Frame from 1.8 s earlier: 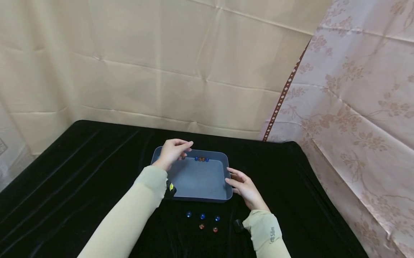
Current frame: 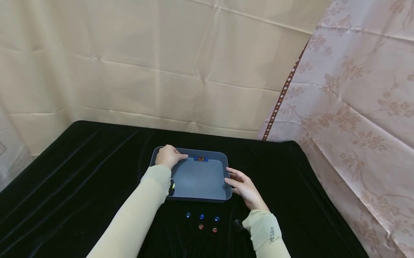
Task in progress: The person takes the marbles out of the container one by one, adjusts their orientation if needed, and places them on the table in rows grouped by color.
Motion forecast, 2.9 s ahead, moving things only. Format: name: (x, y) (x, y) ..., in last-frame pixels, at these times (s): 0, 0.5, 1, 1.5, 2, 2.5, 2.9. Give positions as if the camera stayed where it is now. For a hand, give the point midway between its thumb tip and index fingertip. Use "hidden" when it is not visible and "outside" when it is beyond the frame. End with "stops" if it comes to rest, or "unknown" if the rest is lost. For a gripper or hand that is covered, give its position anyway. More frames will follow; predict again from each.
left hand: (185, 159) (184, 160) (184, 159) (189, 151) (192, 147) (192, 147) (191, 158)

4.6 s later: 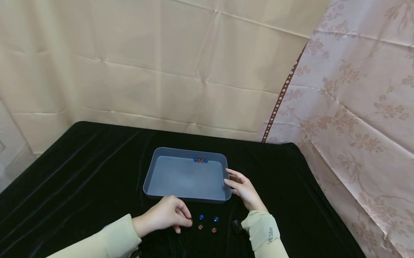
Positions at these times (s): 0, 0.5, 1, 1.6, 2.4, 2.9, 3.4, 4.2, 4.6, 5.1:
left hand: (192, 222) (190, 226) (189, 226) (189, 221) (198, 191) (204, 171) (204, 155) (197, 150) (198, 152) (197, 156)

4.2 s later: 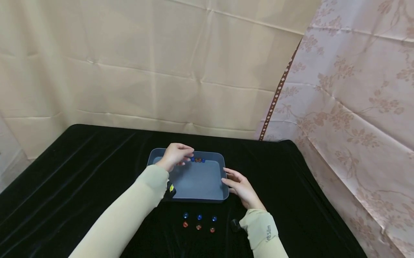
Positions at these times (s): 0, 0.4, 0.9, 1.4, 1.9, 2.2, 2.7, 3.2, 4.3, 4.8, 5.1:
blue glass marble: (192, 159) (192, 159) (192, 159) (193, 160) (194, 160) (194, 160) hidden hidden (198, 150) stops
left hand: (194, 150) (195, 152) (194, 156) (195, 159) (195, 160) (196, 162) (196, 162) (197, 162) (200, 154) stops

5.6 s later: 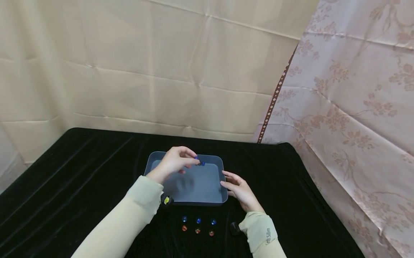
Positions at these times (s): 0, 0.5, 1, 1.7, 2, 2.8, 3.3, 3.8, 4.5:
blue glass marble: (196, 158) (198, 161) (198, 166) (193, 179) (191, 186) (184, 202) (180, 209) (175, 214) (172, 216)
left hand: (198, 159) (200, 162) (200, 168) (195, 180) (192, 187) (187, 202) (182, 209) (177, 215) (176, 218)

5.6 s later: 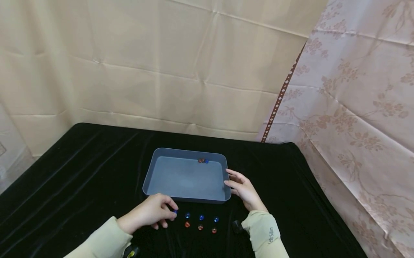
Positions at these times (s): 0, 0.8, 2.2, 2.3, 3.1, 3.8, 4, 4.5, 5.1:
left hand: (178, 214) (177, 214) (193, 169) (195, 165) (202, 158) (202, 162) stops

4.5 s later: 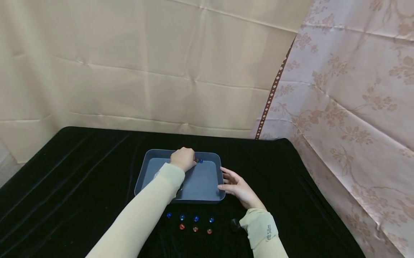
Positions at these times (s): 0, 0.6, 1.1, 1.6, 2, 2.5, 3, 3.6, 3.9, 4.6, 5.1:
amber-red glass marble: hidden hidden hidden (203, 161) (202, 167) (201, 175) (199, 184) (194, 197) (191, 203) (183, 210) (177, 215)
left hand: (195, 163) (197, 162) (200, 161) (205, 163) (203, 168) (203, 177) (201, 186) (196, 199) (194, 206) (187, 212) (180, 216)

